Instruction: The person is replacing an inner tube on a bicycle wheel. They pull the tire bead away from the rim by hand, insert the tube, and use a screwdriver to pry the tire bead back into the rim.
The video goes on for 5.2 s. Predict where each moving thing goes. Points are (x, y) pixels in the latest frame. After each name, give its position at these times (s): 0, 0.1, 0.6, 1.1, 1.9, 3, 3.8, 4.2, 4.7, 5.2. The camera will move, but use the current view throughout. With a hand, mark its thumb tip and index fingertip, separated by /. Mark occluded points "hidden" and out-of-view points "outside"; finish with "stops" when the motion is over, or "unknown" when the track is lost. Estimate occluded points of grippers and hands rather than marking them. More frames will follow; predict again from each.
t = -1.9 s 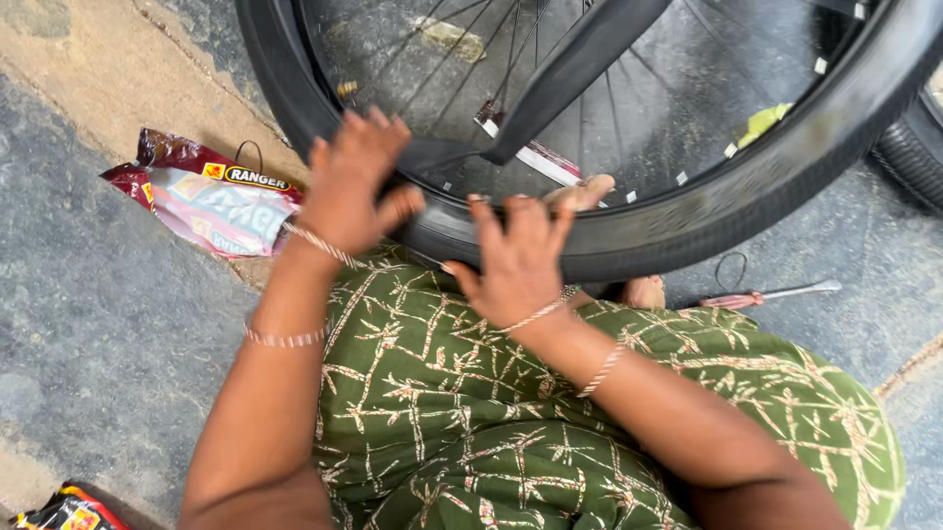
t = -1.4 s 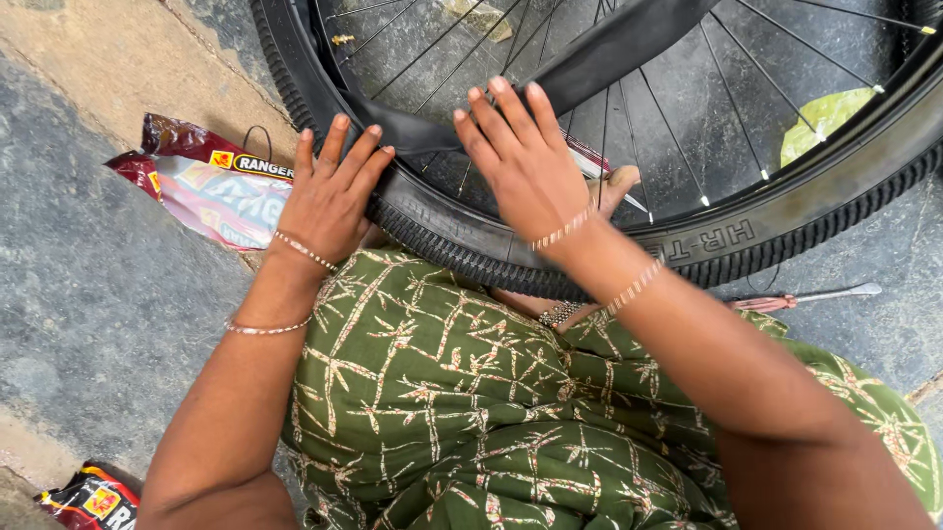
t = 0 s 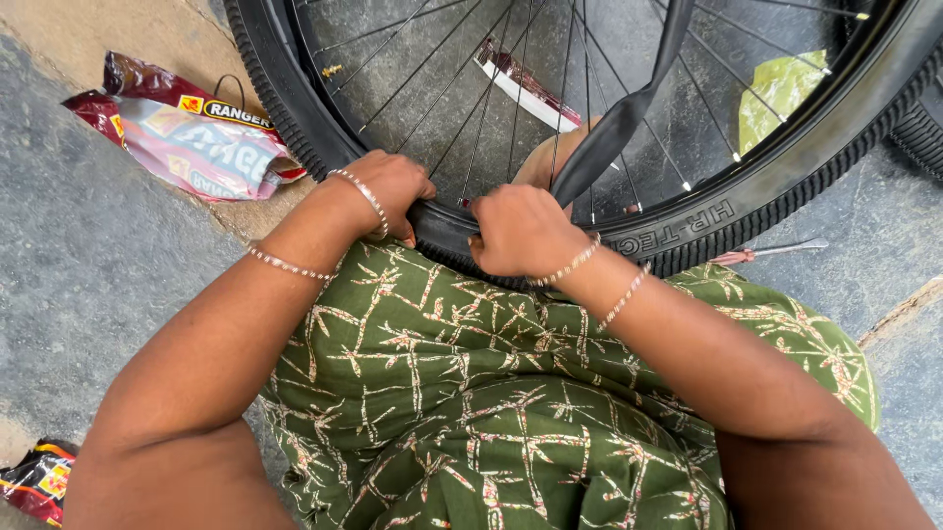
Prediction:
spoked bicycle wheel with black tire: (582, 103) (581, 99) (578, 81) (584, 82) (577, 107) (563, 98) (578, 94) (571, 107) (564, 115) (599, 113)
black rubber inner tube: (619, 125) (611, 126) (571, 73) (483, 48) (501, 50) (553, 94) (571, 56) (571, 76) (630, 118) (626, 111)
left hand: (405, 247)/(422, 204) (403, 248)/(418, 208) (385, 223)/(400, 179) (366, 184)/(388, 133) (352, 168)/(372, 144) (429, 220)/(412, 171) (428, 183)/(394, 178) (423, 224)/(402, 188) (405, 230)/(400, 188) (406, 229)/(413, 189)
right hand: (475, 245)/(489, 225) (475, 250)/(486, 227) (487, 201)/(474, 185) (472, 151)/(436, 104) (446, 109)/(441, 71) (459, 207)/(460, 198) (419, 107)/(449, 177) (516, 199)/(504, 190) (525, 254)/(528, 227) (505, 269)/(513, 238)

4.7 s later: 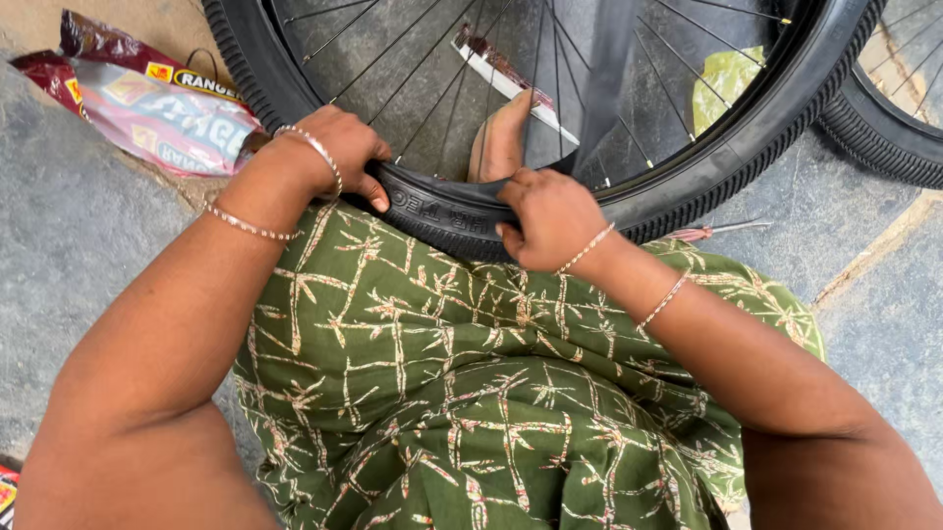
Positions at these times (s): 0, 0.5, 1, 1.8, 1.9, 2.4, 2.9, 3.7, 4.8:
spoked bicycle wheel with black tire: (542, 96) (573, 97) (579, 80) (580, 91) (574, 96) (567, 117) (579, 129) (570, 124) (571, 113)
black rubber inner tube: (601, 103) (596, 97) (590, 80) (575, 57) (587, 90) (603, 174) (623, 175) (584, 179) (625, 148)
left hand: (382, 209)/(375, 167) (383, 209)/(388, 170) (361, 167)/(368, 123) (367, 206)/(391, 121) (377, 230)/(399, 146) (377, 232)/(407, 181) (377, 231)/(407, 182) (358, 159)/(378, 138) (454, 237)/(423, 205)
right hand: (505, 231)/(508, 205) (483, 249)/(490, 219) (461, 217)/(462, 192) (532, 141)/(496, 102) (504, 166)/(500, 140) (530, 226)/(530, 210) (575, 214)/(545, 202) (538, 219)/(521, 193) (502, 261)/(508, 228)

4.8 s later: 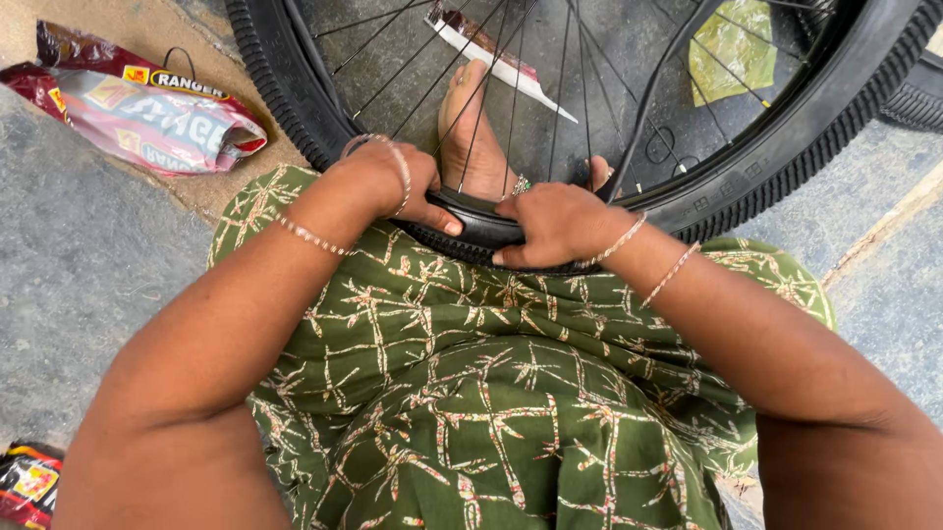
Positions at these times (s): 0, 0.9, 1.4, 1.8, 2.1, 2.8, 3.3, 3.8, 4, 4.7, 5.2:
spoked bicycle wheel with black tire: (575, 96) (553, 49) (571, 87) (556, 114) (571, 108) (551, 81) (541, 108) (532, 123) (542, 124) (536, 95) (497, 92)
black rubber inner tube: (637, 132) outside (689, 123) (698, 148) (721, 181) (640, 128) (708, 147) (731, 184) (746, 186) (792, 150) (744, 184)
left hand: (454, 239)/(422, 204) (402, 188)/(413, 86) (396, 214)/(421, 134) (448, 245)/(438, 192) (459, 247)/(435, 207) (344, 132)/(359, 69) (490, 234)/(482, 177) (491, 278)/(451, 236) (487, 277)/(465, 237) (520, 248)/(501, 194) (529, 276)/(496, 231)
right hand: (505, 262)/(512, 224) (476, 89)/(478, 19) (577, 182)/(566, 172) (544, 225)/(566, 215) (515, 234)/(563, 224) (670, 134)/(659, 95) (566, 203)/(569, 197) (536, 273)/(569, 255) (545, 266)/(569, 257) (604, 238)/(616, 210) (566, 245)/(594, 234)

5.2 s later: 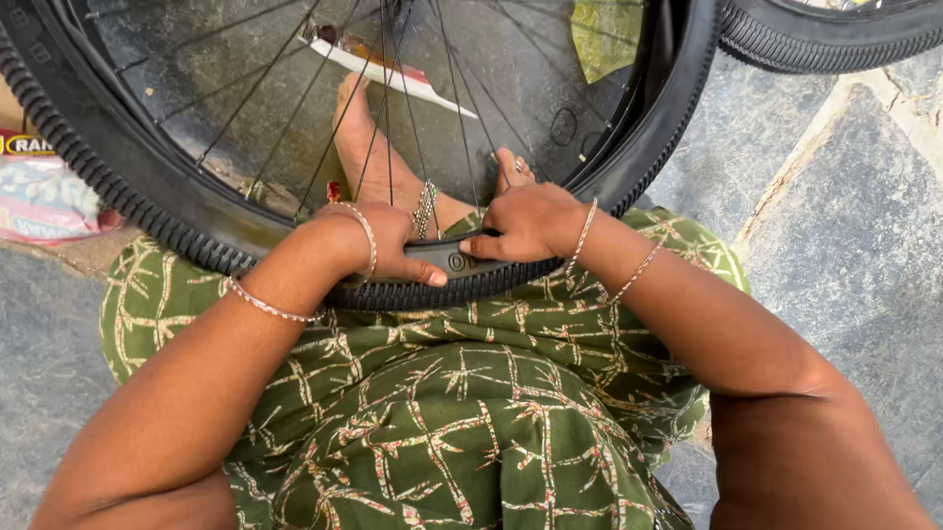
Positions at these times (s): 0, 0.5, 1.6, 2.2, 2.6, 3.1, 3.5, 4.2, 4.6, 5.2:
spoked bicycle wheel with black tire: (361, 118) (358, 102) (275, 56) (274, 72) (264, 53) outside outside outside outside outside
black rubber inner tube: (611, 155) (649, 91) (496, 123) (541, 86) (535, 76) outside outside stops
left hand: (439, 289)/(403, 252) (402, 272)/(368, 242) (272, 235)/(258, 162) (260, 261)/(240, 193) (140, 249)/(2, 251) (105, 70)/(142, 77) outside (67, 27)/(55, 22) (43, 23)/(46, 12) (6, 11)/(28, 6)
right hand: (469, 250)/(500, 233) (527, 229)/(559, 199) (492, 125)/(496, 95) (444, 161)/(475, 165) (451, 202)/(459, 165) (302, 149)/(322, 110) (272, 99)/(277, 58) (233, 135)/(226, 116) (128, 9)/(121, 6) outside/(93, 7)

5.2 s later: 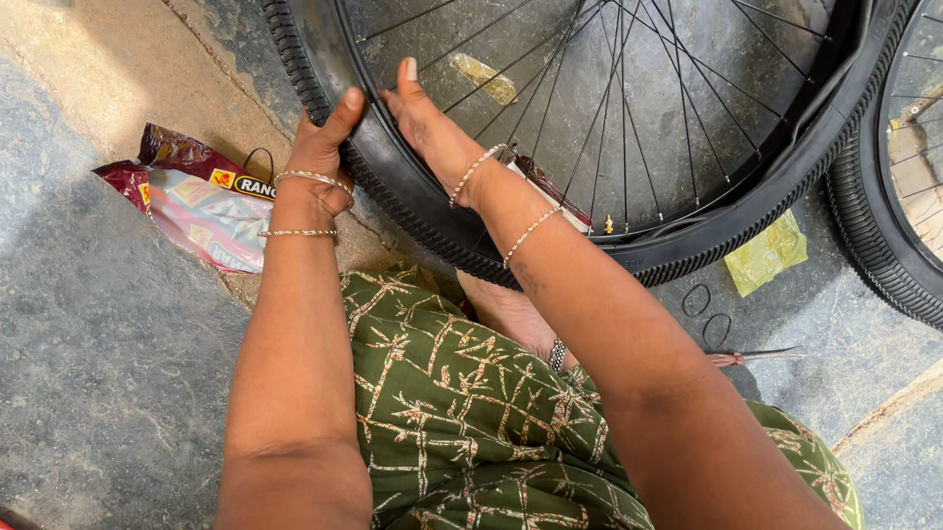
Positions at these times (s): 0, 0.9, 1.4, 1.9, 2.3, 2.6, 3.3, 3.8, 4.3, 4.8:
spoked bicycle wheel with black tire: (586, 103) (588, 102) (583, 111) (578, 117) (586, 109) (583, 113) (578, 111) (594, 78) (598, 57) (592, 74)
left hand: (347, 91)/(344, 76) (359, 96)/(354, 76) (346, 90)/(351, 75) (346, 88)/(345, 77) (344, 93)/(347, 79) (346, 91)/(349, 74) (340, 72)/(346, 61) (340, 41)/(318, 42) (403, 94)/(413, 91) (406, 105)/(405, 88)
right hand: (410, 61)/(383, 87) (343, 70)/(364, 31) (450, 87)/(451, 87) (470, 207)/(485, 234) (521, 165)/(514, 163) (454, 211)/(460, 177) (434, 202)/(447, 159) (413, 133)/(433, 117) (412, 87)/(405, 30) (497, 165)/(491, 147)

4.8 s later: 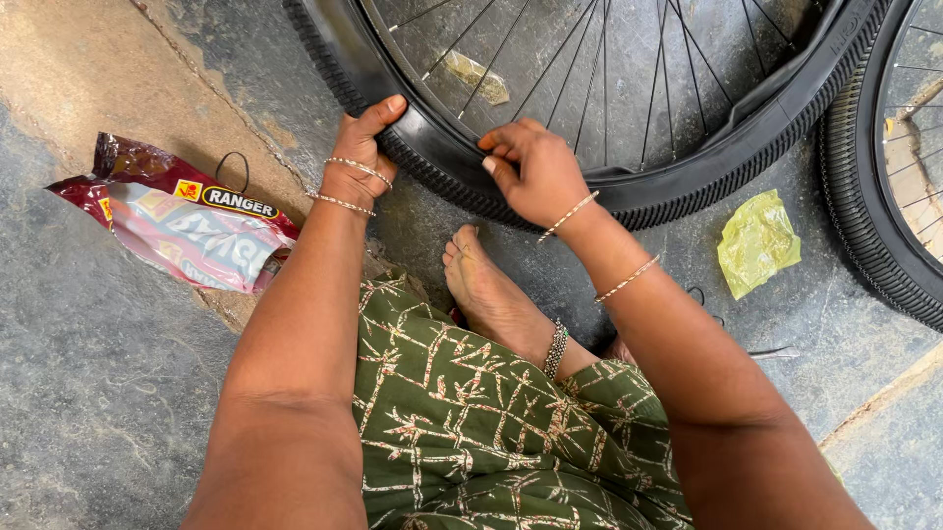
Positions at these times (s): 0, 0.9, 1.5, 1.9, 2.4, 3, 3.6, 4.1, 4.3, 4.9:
spoked bicycle wheel with black tire: (589, 74) (580, 72) (597, 76) (609, 55) (599, 34) (594, 37) (591, 34) (605, 39) stops
left hand: (400, 103)/(398, 84) (391, 103)/(388, 80) (392, 98)/(393, 78) (288, 18)/(315, 3) unknown
right hand: (493, 165)/(487, 147) (448, 137)/(463, 121) (442, 143)/(443, 106) (462, 165)/(465, 131) (485, 185)/(483, 152) (491, 186)/(487, 156) (524, 206)/(517, 173) (602, 207)/(593, 184) (598, 214)/(588, 187) (417, 25)/(411, 16)

